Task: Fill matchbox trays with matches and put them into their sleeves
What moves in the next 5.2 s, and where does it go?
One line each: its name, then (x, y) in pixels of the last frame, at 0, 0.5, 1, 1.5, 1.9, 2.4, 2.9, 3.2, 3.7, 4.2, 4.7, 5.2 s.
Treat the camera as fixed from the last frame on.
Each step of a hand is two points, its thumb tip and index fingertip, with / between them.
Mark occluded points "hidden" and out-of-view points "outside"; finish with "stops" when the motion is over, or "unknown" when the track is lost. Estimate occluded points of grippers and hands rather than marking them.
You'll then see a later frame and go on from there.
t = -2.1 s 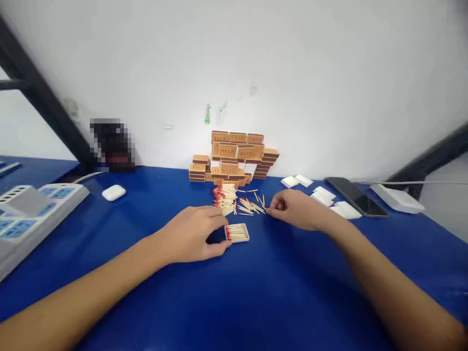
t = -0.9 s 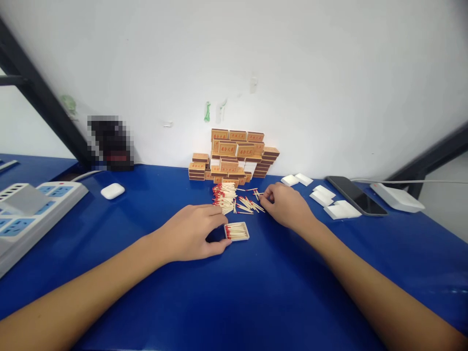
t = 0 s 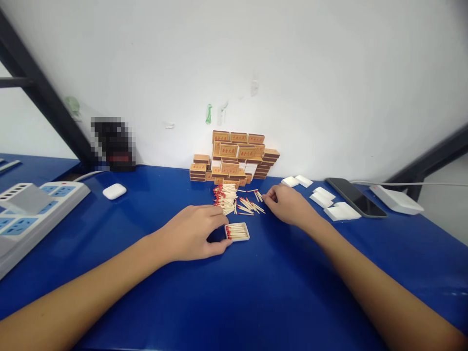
small bunch of red-tipped matches: (259, 196) (261, 197) (261, 200) (236, 230) hidden hidden hidden hidden hidden hidden hidden hidden
right hand: (265, 195)/(270, 202) (264, 198)/(268, 206) (264, 199)/(266, 207) (241, 229)/(244, 234) (242, 226)/(242, 231) (242, 228)/(242, 233) (238, 230)/(245, 234) (240, 232)/(244, 237) (241, 232)/(247, 238) (244, 227)/(243, 232) (243, 226)/(243, 234) (244, 230)/(248, 237)

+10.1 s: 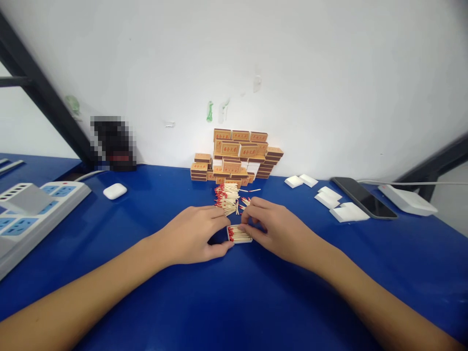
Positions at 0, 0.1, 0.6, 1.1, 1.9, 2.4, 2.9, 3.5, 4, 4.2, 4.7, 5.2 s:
red-tipped match: hidden hidden hidden hidden hidden hidden (246, 215) (246, 216) (238, 230) hidden hidden hidden
right hand: (244, 226)/(247, 229) (244, 226)/(247, 231) (243, 227)/(246, 232) (243, 227)/(240, 234) (250, 232)/(237, 237) (252, 225)/(240, 230) (254, 215)/(253, 216) (253, 214)/(259, 221) (246, 228)/(250, 233) (244, 228)/(243, 235) (253, 211)/(254, 212) (257, 212)/(262, 219)

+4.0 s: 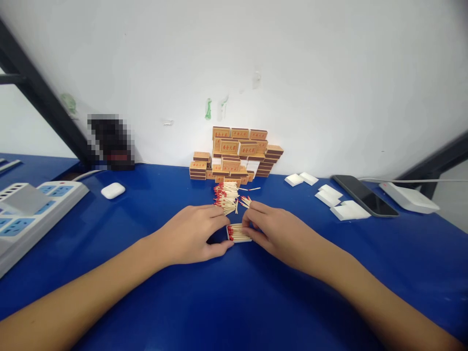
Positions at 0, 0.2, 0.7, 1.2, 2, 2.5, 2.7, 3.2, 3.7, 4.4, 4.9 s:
red-tipped match: hidden hidden hidden hidden (245, 208) (246, 211) (238, 231) hidden hidden hidden hidden
red-tipped match: hidden hidden hidden (235, 217) (235, 217) (235, 217) (235, 217) (235, 217) (234, 217) (238, 213) (240, 209)
right hand: (246, 227)/(250, 232) (243, 227)/(243, 234) (253, 209)/(254, 211) (257, 211)/(262, 217) (250, 207)/(251, 209) (252, 210)/(254, 216) (245, 227)/(247, 234) (244, 225)/(247, 232) (250, 217)/(233, 222) (239, 217)/(249, 220) (242, 213)/(249, 217)

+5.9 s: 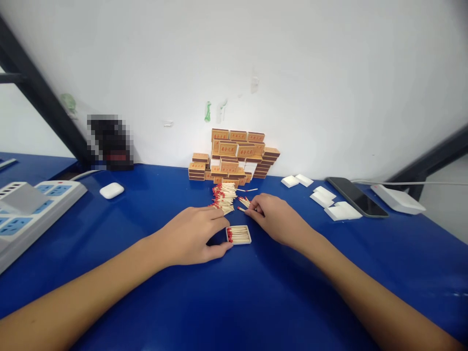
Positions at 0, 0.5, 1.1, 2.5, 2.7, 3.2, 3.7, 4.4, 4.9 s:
matchbox tray with matches: (238, 235) (238, 235) (238, 235) (238, 235) (238, 235) (238, 235) (237, 230) (250, 222) (256, 202)
orange matchbox sleeve: (272, 150) (272, 150) (272, 150) (272, 148) (289, 148) (241, 202) (232, 200) stops
red-tipped match: (243, 211) (236, 227) hidden hidden hidden hidden hidden hidden hidden
left hand: (230, 242)/(227, 234) (230, 242)/(226, 233) (230, 242)/(228, 232) (226, 239)/(224, 228) (229, 234)/(229, 214) (229, 219)/(230, 197) (222, 211)/(221, 198) (222, 213)/(223, 201) (225, 213)/(223, 202)
right hand: (250, 210)/(254, 216) (245, 225)/(247, 231) (244, 226)/(243, 233) (278, 144)/(288, 154) (289, 147)/(298, 163) (246, 202)/(253, 215) (244, 242)/(241, 227) (257, 231)/(241, 206) (258, 214)/(261, 208)

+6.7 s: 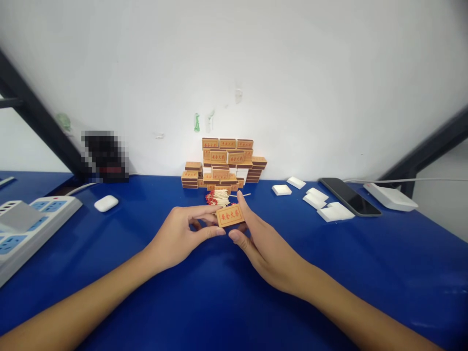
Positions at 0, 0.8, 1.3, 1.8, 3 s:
orange matchbox sleeve: (230, 215) (183, 171) (188, 171) stops
empty white matchbox tray: (282, 190) (282, 190) (282, 190) (282, 190) (229, 241)
left hand: (225, 228)/(225, 207) (180, 176)/(177, 167) (186, 173)/(185, 169) (199, 200)/(198, 191) (223, 251)/(224, 230)
right hand: (232, 229)/(234, 191) (242, 214)/(237, 208) (242, 214)/(238, 215) (254, 208)/(252, 213) (252, 211)/(254, 214)

